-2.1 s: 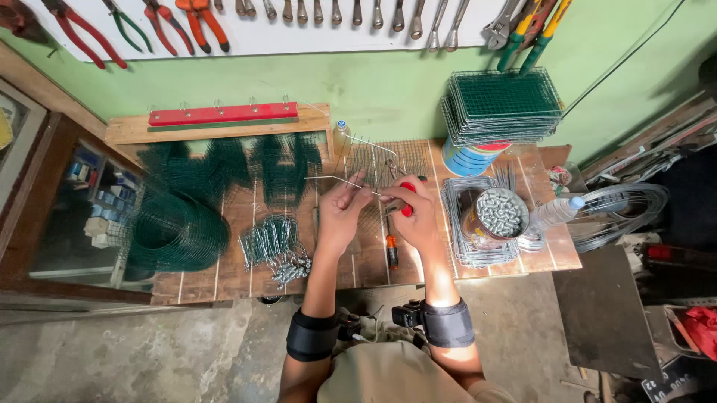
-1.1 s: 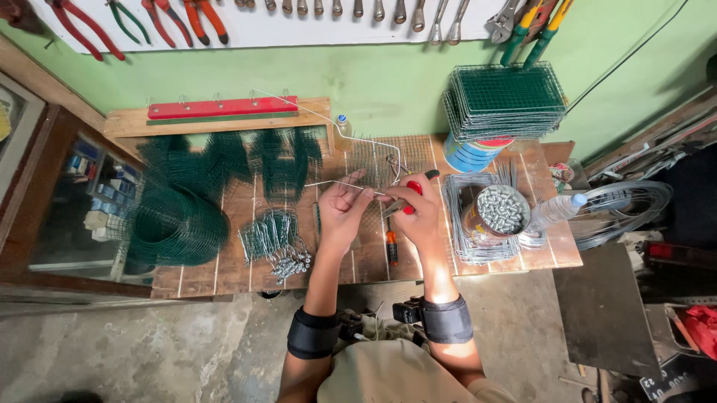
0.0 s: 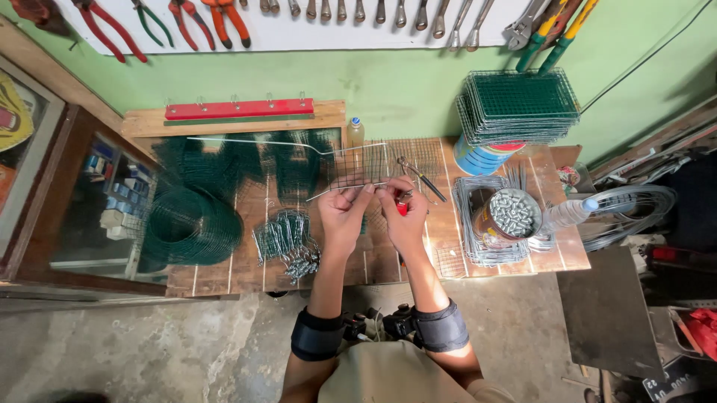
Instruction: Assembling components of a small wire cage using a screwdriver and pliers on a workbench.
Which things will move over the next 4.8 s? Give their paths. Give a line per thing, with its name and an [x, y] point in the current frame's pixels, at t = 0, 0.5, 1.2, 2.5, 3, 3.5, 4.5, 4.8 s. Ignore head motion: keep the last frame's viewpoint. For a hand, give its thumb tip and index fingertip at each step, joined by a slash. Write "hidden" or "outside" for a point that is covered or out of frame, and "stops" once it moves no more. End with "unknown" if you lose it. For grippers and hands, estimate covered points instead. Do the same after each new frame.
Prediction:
red-handled pliers: [402, 204] [377, 202] [348, 222] [365, 204] [355, 217] [339, 221] [359, 210] [361, 213]
wire mesh panel with bent wire frame: [360, 167] [338, 166] [318, 185] [316, 189] [313, 192] [307, 195] [308, 196] [313, 191]
left hand: [369, 189]/[363, 177] [346, 190]/[341, 178] [337, 197]/[328, 188] [328, 212]/[328, 193] [330, 213]/[323, 193] [324, 210]/[319, 197] [319, 216]/[314, 189] [319, 217]/[312, 188]
right hand: [380, 192]/[383, 186] [358, 187]/[362, 186] [352, 202]/[344, 223] [342, 215]/[359, 202] [339, 212]/[352, 215] [335, 214]/[334, 228] [337, 226]/[354, 213] [335, 221]/[354, 213]

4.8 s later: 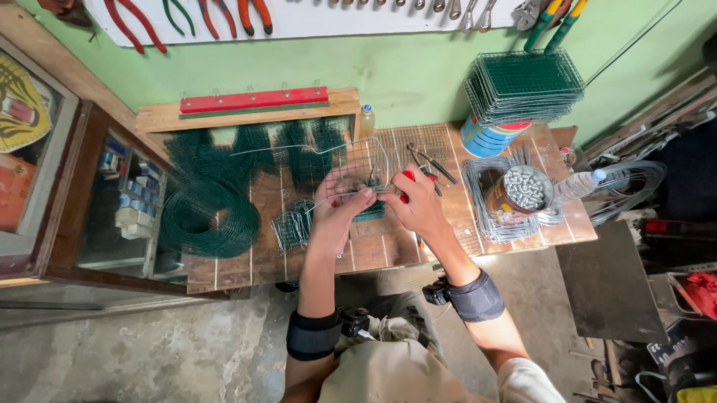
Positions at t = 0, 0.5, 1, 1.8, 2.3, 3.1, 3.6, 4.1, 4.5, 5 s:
red-handled pliers: [403, 189] [386, 207] [411, 200] [410, 205] [401, 203] [427, 188] [446, 181] [453, 177] [466, 168] [466, 166]
wire mesh panel with bent wire frame: [356, 170] [344, 177] [385, 208] [371, 163] [360, 159] [388, 143] [407, 137] [411, 135] [418, 136] [417, 136]
left hand: [367, 193]/[355, 167] [351, 197]/[347, 176] [384, 221]/[391, 215] [386, 194]/[373, 161] [378, 184]/[369, 164] [405, 171]/[392, 148] [426, 164]/[408, 140] [430, 158]/[414, 137] [439, 159]/[417, 137] [439, 159]/[418, 136]
right hand: [379, 198]/[396, 189] [364, 214]/[380, 207] [408, 172]/[401, 178] [412, 179]/[410, 193] [399, 180]/[394, 182] [425, 165]/[415, 168] [442, 163]/[430, 158] [445, 164]/[434, 157] [446, 159]/[450, 149] [445, 158]/[449, 148]

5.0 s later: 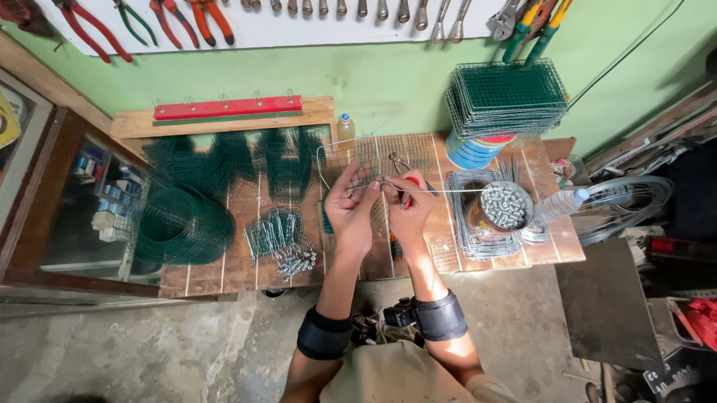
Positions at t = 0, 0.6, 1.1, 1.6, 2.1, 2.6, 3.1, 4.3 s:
red-handled pliers: [406, 194] [404, 196] [397, 205] [390, 203] [377, 206] [377, 207] [383, 202] [391, 202]
wire mesh panel with bent wire frame: [354, 162] [351, 165] [352, 165] [337, 160] [337, 162] [340, 167] [341, 170] [342, 174]
left hand: [376, 187]/[357, 161] [372, 190]/[354, 166] [374, 187]/[358, 165] [360, 182]/[344, 161] [361, 184]/[341, 161] [365, 187]/[351, 167] [362, 195]/[349, 175] [368, 201]/[352, 173]
right hand: [385, 184]/[386, 175] [384, 189]/[382, 178] [384, 185]/[382, 183] [377, 188]/[382, 200] [376, 190]/[369, 208] [380, 188]/[371, 214] [375, 194]/[375, 200] [377, 194]/[387, 198]

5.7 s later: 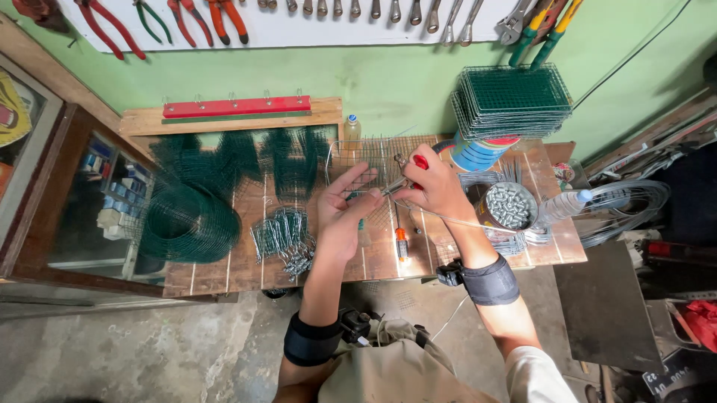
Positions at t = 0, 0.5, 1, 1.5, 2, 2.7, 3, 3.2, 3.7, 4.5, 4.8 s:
red-handled pliers: [411, 175] [410, 183] [409, 198] [428, 192] [409, 208] [393, 214] [390, 215] [389, 216] [384, 210] [405, 198] [404, 199]
wire mesh panel with bent wire frame: [361, 168] [357, 163] [362, 151] [386, 160] [375, 163] [365, 172] [364, 176] [364, 178] [370, 180] [377, 184] [377, 184]
left hand: [375, 194]/[365, 165] [379, 189]/[363, 161] [382, 178]/[362, 151] [388, 193]/[384, 159] [379, 200]/[366, 161] [371, 214]/[368, 177] [367, 214]/[365, 180] [368, 214]/[366, 181] [370, 205]/[373, 185] [373, 215]/[373, 182] [376, 215]/[376, 182]
right hand: [391, 201]/[413, 178] [387, 193]/[407, 182] [388, 199]/[397, 176] [429, 176]/[421, 179] [390, 206]/[388, 197] [383, 210]/[377, 211] [380, 208]/[376, 216] [380, 207]/[379, 216] [383, 201]/[379, 219] [387, 215]/[389, 193] [385, 217]/[386, 194]

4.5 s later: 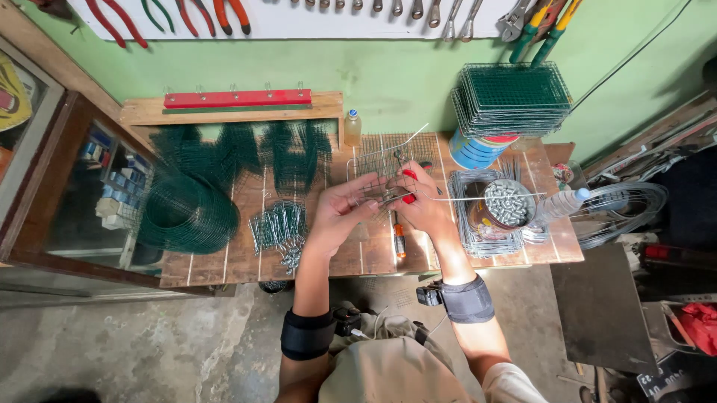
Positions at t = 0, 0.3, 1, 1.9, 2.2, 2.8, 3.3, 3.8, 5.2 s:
red-handled pliers: [407, 190] [405, 192] [393, 193] [380, 197] [382, 193] [386, 193] [392, 175] [374, 182] [374, 182]
wire mesh panel with bent wire frame: [379, 176] [380, 176] [365, 166] [362, 158] [364, 160] [353, 148] [368, 141] [354, 142] [351, 146]
left hand: [375, 206]/[375, 173] [377, 206]/[378, 174] [367, 200]/[363, 169] [366, 185]/[361, 161] [365, 183]/[362, 165] [359, 180]/[347, 151] [349, 180]/[341, 144] [331, 181]/[326, 150] [323, 178]/[322, 157]
right hand: [388, 207]/[391, 185] [386, 209]/[388, 187] [376, 201]/[386, 195] [373, 189]/[371, 199] [376, 187]/[378, 192] [373, 184]/[376, 189] [382, 158]/[383, 161] [370, 162]/[364, 163] [367, 163]/[364, 166]

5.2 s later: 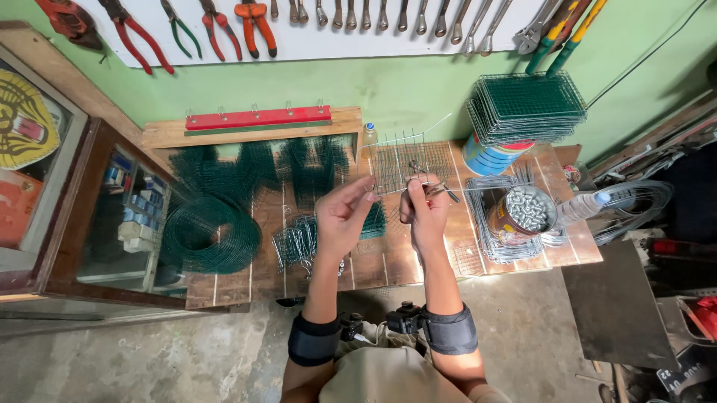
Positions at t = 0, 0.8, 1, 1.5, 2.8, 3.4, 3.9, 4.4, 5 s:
red-handled pliers: [421, 199] [401, 207] [401, 208] [402, 217] [383, 217] [389, 219] [396, 217] [422, 210] [420, 220]
wire mesh panel with bent wire frame: [398, 166] [387, 164] [381, 171] [382, 176] [364, 177] [374, 194] [361, 175] [372, 188] [366, 210]
left hand: [371, 197]/[369, 177] [368, 198]/[363, 181] [369, 202]/[369, 187] [369, 214]/[376, 192] [360, 209]/[361, 189] [363, 205]/[371, 194] [358, 203]/[357, 189] [368, 210]/[350, 172] [346, 204]/[345, 185]
right hand: [415, 182]/[410, 184] [378, 199]/[380, 201] [379, 202]/[381, 204] [382, 210]/[386, 212] [374, 214]/[380, 217] [378, 209]/[389, 225] [379, 211]/[391, 221] [413, 195]/[413, 198] [400, 212]/[397, 210]

